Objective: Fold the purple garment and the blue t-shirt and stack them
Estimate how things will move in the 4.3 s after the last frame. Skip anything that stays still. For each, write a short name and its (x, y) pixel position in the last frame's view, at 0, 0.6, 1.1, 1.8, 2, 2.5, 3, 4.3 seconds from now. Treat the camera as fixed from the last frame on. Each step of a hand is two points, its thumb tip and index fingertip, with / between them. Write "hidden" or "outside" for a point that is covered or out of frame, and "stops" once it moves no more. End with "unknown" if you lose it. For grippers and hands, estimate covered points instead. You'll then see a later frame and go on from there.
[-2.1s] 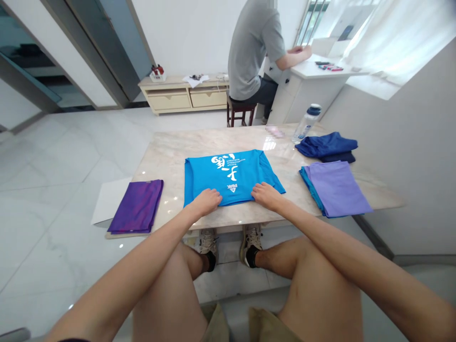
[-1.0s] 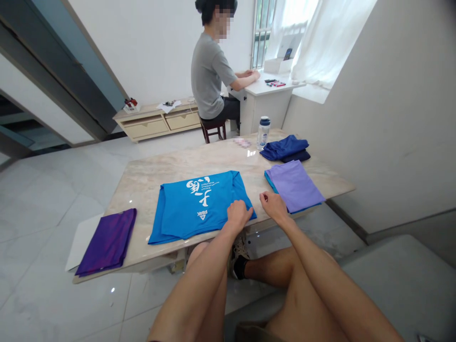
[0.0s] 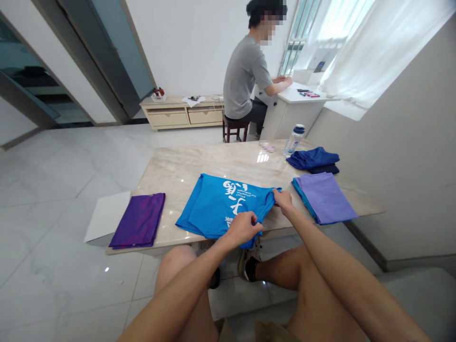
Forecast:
bright blue t-shirt: (227, 207) (215, 208) (213, 207) (209, 205) (207, 205) (211, 208) (211, 212) (207, 212)
left hand: (258, 226)/(257, 227) (202, 211)/(202, 214) (191, 207)/(185, 209) (182, 211)/(181, 211) (177, 215)/(175, 218) (189, 204)/(185, 202) (206, 178)/(203, 180) (193, 202)/(185, 207)
right hand: (275, 189)/(272, 195) (225, 171)/(227, 176) (217, 172)/(218, 177) (207, 238)/(212, 229) (212, 240)/(211, 235) (227, 242)/(223, 238) (219, 212)/(220, 214) (225, 202)/(226, 204)

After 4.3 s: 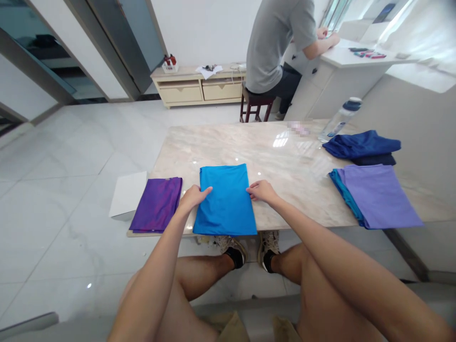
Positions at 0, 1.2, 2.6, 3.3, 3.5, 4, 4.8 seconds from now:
bright blue t-shirt: (225, 200) (238, 176) (239, 202) (243, 209) (199, 223) (116, 195) (152, 211)
left hand: (211, 188)/(202, 194) (212, 166)/(207, 165) (220, 198)/(212, 205) (229, 196)/(215, 200) (192, 194)/(176, 202) (85, 165)/(72, 174) (152, 223)/(144, 236)
right hand: (246, 191)/(247, 194) (268, 154)/(270, 162) (260, 200)/(268, 191) (273, 187)/(277, 185) (272, 181)/(275, 179) (273, 184)/(276, 183) (259, 175)/(262, 177)

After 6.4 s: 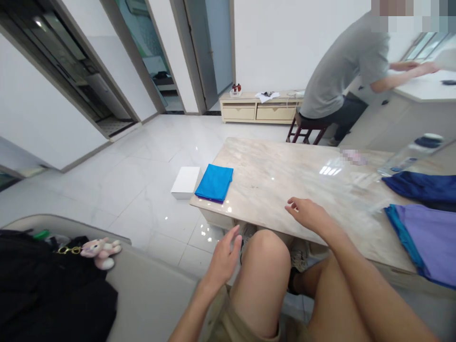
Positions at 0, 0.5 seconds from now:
left hand: (240, 238)/(242, 227) (297, 262)/(292, 235)
right hand: (290, 204)/(290, 204) (333, 312)/(371, 294)

